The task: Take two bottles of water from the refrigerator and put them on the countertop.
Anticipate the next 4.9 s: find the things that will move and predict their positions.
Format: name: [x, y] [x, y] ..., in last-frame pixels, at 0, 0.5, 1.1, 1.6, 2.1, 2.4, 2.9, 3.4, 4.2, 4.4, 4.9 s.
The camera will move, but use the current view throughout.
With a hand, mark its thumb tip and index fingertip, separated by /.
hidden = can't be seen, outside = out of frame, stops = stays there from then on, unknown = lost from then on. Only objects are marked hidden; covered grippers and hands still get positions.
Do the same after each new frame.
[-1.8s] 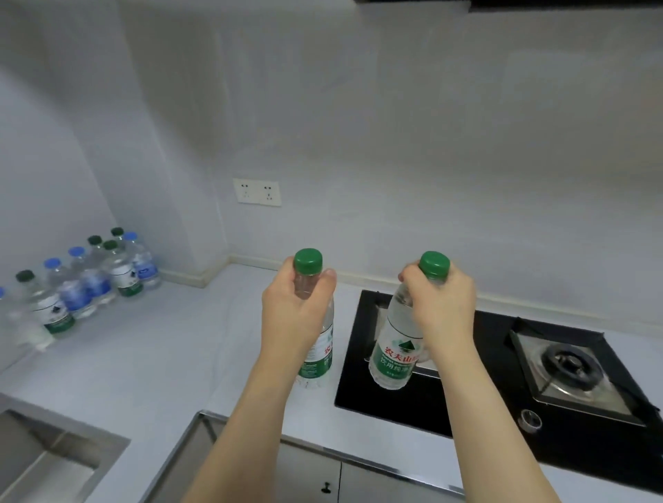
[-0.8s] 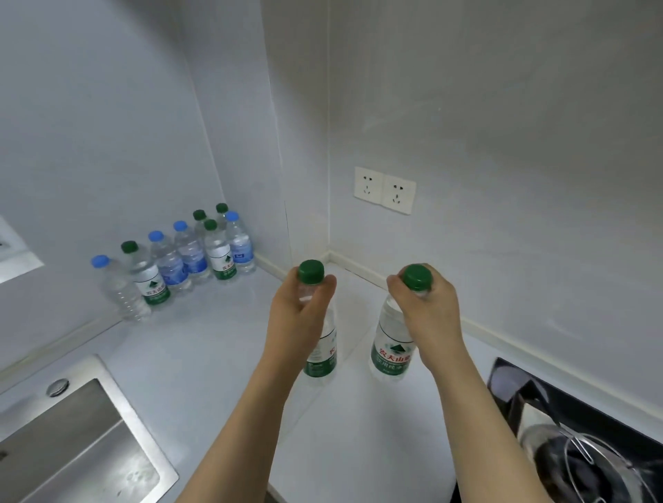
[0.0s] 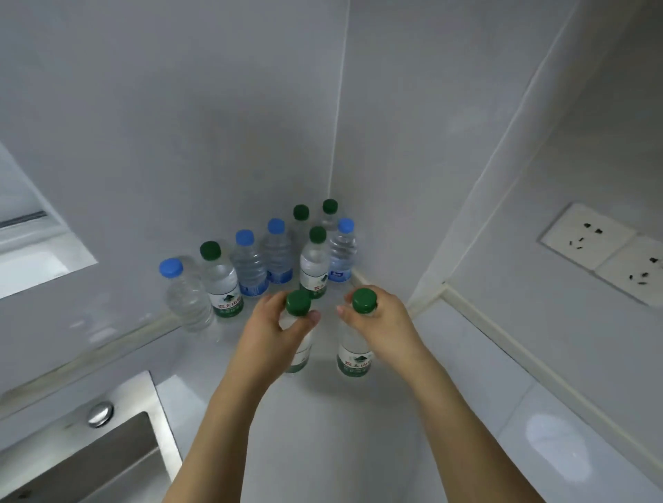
green-capped water bottle with green and white label: [296, 334] [246, 299] [256, 278] [253, 277] [279, 317] hidden hidden hidden hidden hidden hidden
green-capped water bottle with green and white label: [356, 336] [294, 293] [296, 284] [292, 282] [292, 282] [292, 282] hidden hidden hidden hidden hidden
left hand: [319, 311]/[310, 299] [264, 289]/[257, 277] [272, 268]/[264, 260] [276, 269]/[246, 249] [513, 346]/[503, 301] outside unknown
right hand: [337, 306]/[349, 309] [273, 268]/[285, 268] [278, 256]/[289, 249] [337, 283]/[347, 263] [593, 414]/[616, 373] outside unknown

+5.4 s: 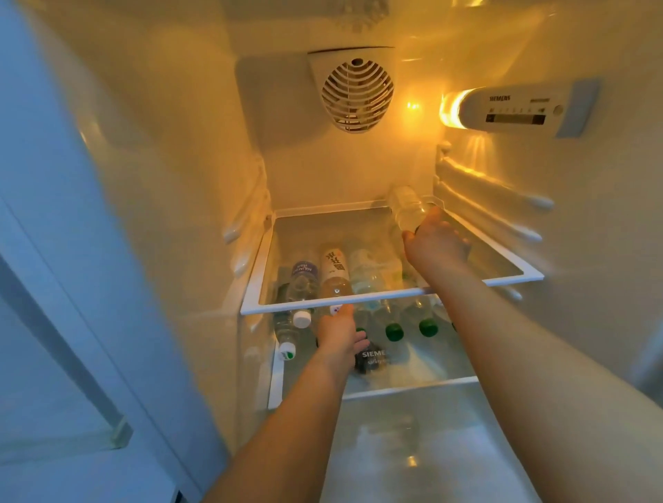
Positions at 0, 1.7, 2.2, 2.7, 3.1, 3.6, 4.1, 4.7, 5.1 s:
white-capped bottle of pale amber drink: [335, 278] [340, 379] [321, 464] outside hidden hidden hidden hidden hidden
clear green-capped bottle with small green label: [411, 211] hidden [444, 488] outside hidden hidden hidden hidden hidden
left hand: [350, 305]/[345, 314] [307, 333]/[293, 329] [286, 390]/[271, 401] outside unknown

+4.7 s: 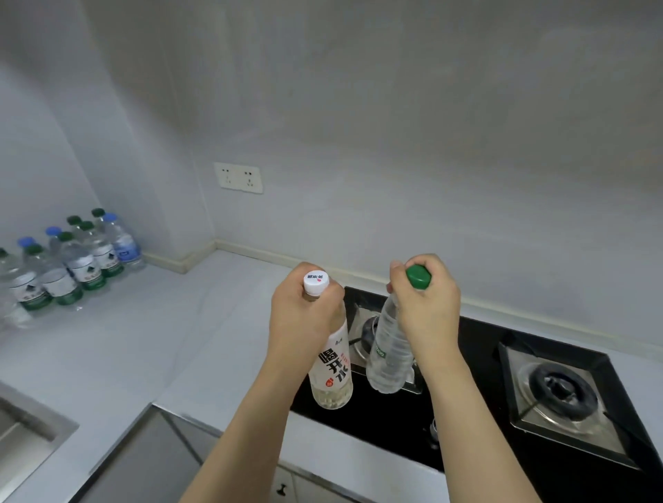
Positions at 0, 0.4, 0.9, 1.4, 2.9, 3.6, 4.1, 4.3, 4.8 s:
white-capped bottle of pale amber drink: [328, 351] [279, 299] [221, 276] [112, 268] outside [21, 321] [18, 329] stops
clear green-capped bottle with small green label: [394, 337] [324, 280] [250, 251] [138, 240] [2, 277] [33, 289] stops
left hand: [332, 289]/[329, 291] [275, 244]/[274, 246] [208, 227]/[207, 228] [94, 223]/[91, 224] outside [16, 314]/outside [24, 325]/outside [60, 312]/[43, 316] [193, 276]/[189, 266]
right hand: [395, 262]/[400, 274] [316, 226]/[322, 236] [242, 213]/[249, 219] [136, 213]/[142, 218] outside/[2, 272] [37, 309]/[50, 309] [64, 306]/[79, 297] [100, 303]/[116, 293] [213, 285]/[230, 274]

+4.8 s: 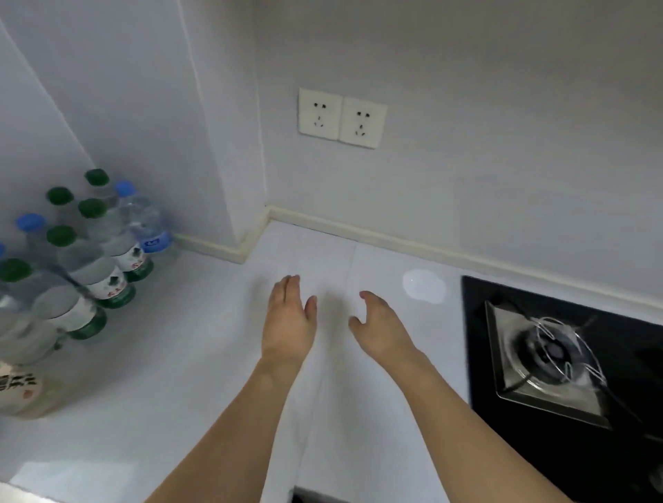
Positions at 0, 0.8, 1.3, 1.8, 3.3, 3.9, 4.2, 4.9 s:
left hand: [310, 297]/[293, 277] outside outside unknown
right hand: [353, 315]/[364, 290] outside unknown

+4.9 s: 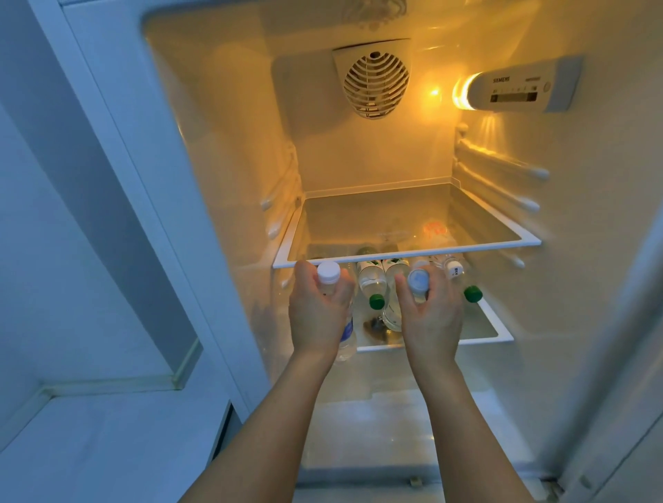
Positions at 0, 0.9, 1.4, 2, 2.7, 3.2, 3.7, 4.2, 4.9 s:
white-capped water bottle with blue label: [338, 314] [296, 384] outside hidden hidden hidden hidden hidden hidden
clear bottle with pale blue cap: [405, 301] [391, 354] outside hidden hidden hidden hidden hidden hidden
left hand: [346, 272]/[327, 273] [294, 331]/[294, 330] outside unknown
right hand: [398, 273]/[414, 272] [390, 287]/[400, 284] outside unknown

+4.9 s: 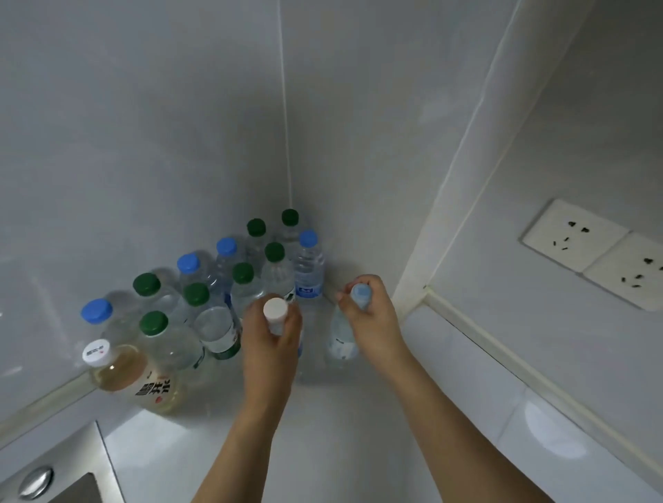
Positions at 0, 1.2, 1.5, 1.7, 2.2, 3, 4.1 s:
white-capped water bottle with blue label: [287, 334] [309, 300] [304, 299] [298, 301] [298, 301] hidden hidden
clear bottle with pale blue cap: [348, 327] [333, 288] [330, 288] [330, 288] [330, 288] hidden hidden
left hand: [293, 304]/[287, 301] [321, 314]/[291, 277] [317, 316]/[285, 280] [360, 345]/[336, 308] outside unknown
right hand: [338, 294]/[349, 290] [322, 274]/[328, 259] [359, 306]/[373, 282] [421, 365]/[433, 334] outside unknown

